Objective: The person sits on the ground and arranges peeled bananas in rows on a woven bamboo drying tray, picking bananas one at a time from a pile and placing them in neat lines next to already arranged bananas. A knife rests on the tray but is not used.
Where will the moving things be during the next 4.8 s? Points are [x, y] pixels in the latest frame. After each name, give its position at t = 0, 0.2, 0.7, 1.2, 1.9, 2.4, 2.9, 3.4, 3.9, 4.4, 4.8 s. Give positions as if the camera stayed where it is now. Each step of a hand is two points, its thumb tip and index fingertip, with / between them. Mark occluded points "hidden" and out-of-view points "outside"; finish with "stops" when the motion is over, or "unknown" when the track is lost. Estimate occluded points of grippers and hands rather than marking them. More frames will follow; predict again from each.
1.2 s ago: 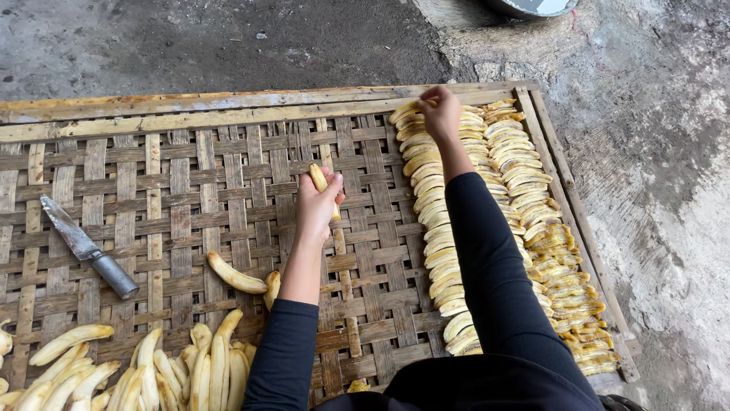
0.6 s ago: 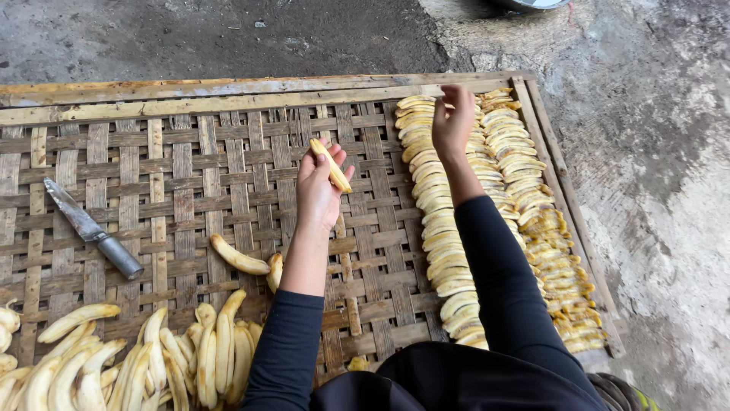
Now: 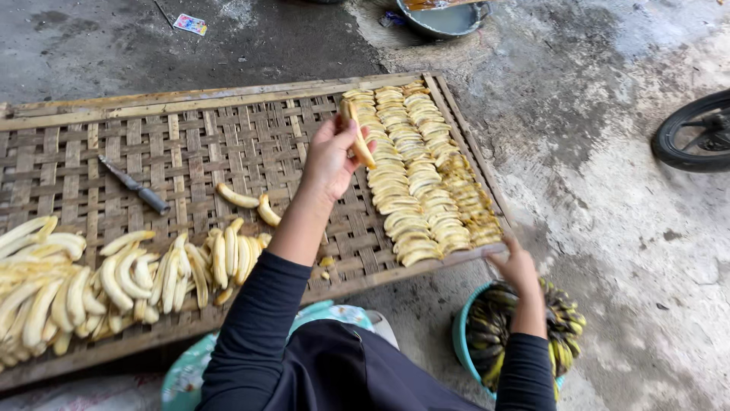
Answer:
peeled banana slice: [357, 137] [385, 207] [363, 242] [309, 257] [365, 249] [380, 253] stops
small banana scrap: [327, 261] [327, 261] [327, 261] [327, 261] [327, 261] [322, 265] hidden hidden hidden [311, 257] hidden
left hand: [354, 126]/[358, 118] [392, 188]/[388, 178] [369, 215]/[365, 213] [287, 229]/[303, 225] [357, 265]/[356, 255] [320, 259]/[314, 253] [327, 258]/[321, 257] [311, 260]/[303, 253] [314, 264]/[308, 257] [327, 245]/[322, 243] [268, 224]/[265, 217]
right hand: [499, 234]/[501, 222] [471, 246]/[470, 232] [390, 236]/[394, 233] [383, 249]/[377, 244] [368, 241]/[365, 236] [331, 256]/[323, 245] [320, 257]/[314, 254] [322, 262]/[313, 255] [325, 257]/[320, 252] [331, 235]/[324, 239] [291, 264]/[287, 261]

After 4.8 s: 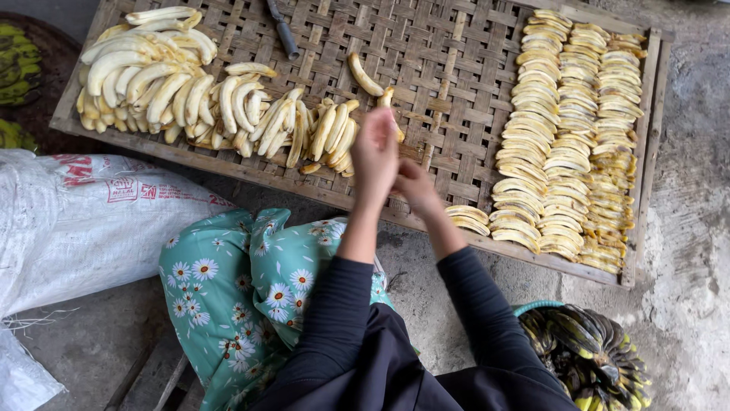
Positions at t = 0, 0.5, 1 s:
left hand: [392, 123]/[392, 114] [241, 128]/[231, 121] [260, 122]/[250, 116]
right hand: [385, 174]/[382, 169] [318, 186]/[317, 176] [326, 184]/[326, 176]

